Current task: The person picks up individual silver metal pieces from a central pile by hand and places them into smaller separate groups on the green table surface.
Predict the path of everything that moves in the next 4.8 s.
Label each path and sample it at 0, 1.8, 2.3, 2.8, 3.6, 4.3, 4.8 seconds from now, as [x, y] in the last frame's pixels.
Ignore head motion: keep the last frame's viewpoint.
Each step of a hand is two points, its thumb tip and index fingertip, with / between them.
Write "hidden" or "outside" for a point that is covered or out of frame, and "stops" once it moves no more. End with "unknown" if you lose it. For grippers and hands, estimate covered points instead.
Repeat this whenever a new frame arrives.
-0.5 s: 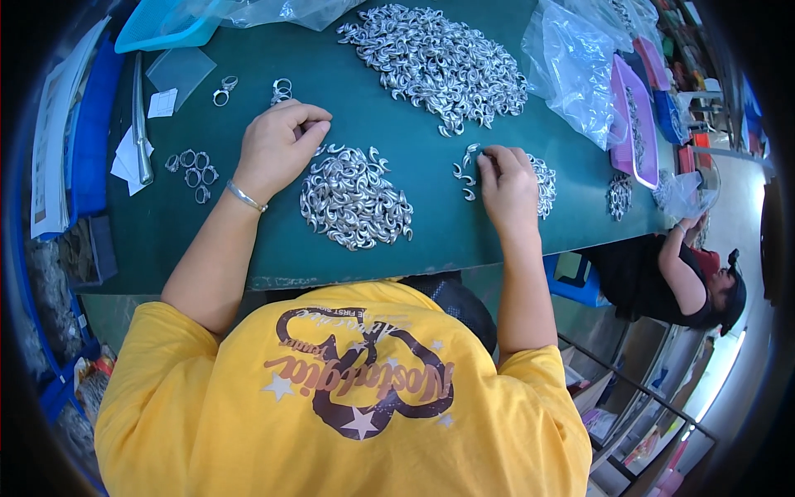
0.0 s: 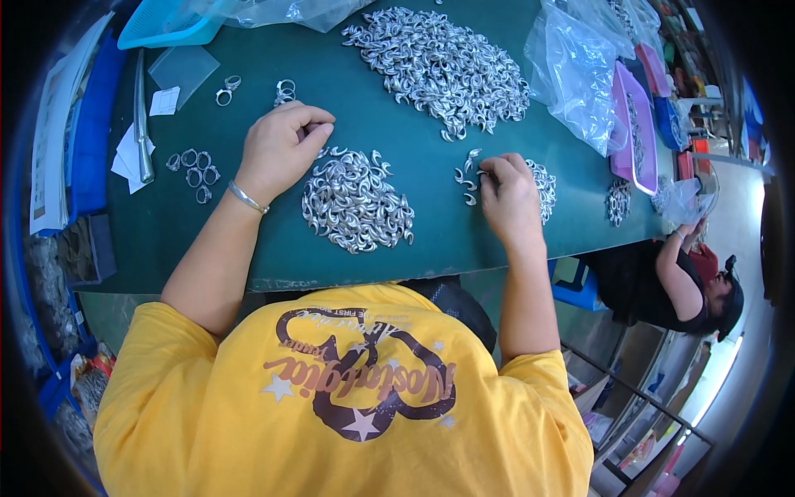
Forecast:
right hand: [484, 172]/[485, 166] [482, 183]/[484, 178] [503, 181]/[504, 175] [550, 190]/[551, 187] [483, 185]/[484, 182] [477, 205]/[481, 203] [471, 207]/[475, 204]

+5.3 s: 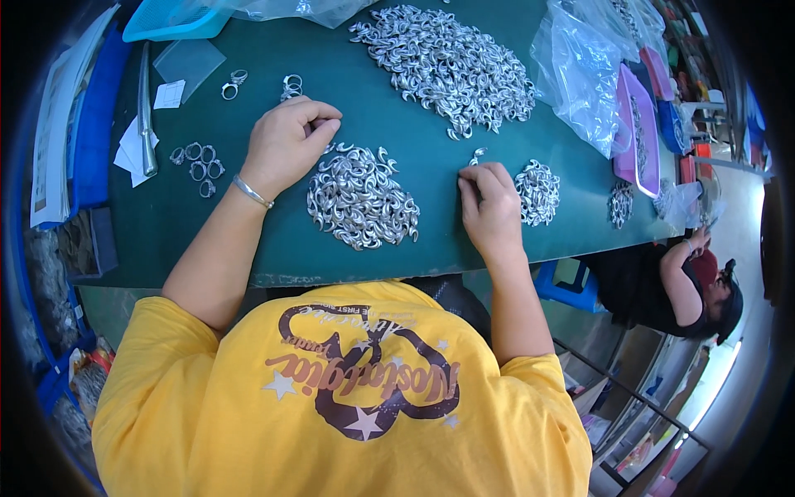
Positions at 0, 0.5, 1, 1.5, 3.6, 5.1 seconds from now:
curved silver metal piece: [473, 160] [473, 160] [470, 174] [469, 187] hidden hidden
right hand: [467, 179]/[467, 172] [514, 189]/[515, 186] [480, 180]/[476, 171] [478, 187]/[480, 182] [479, 184]/[486, 183] [475, 165]/[477, 160]

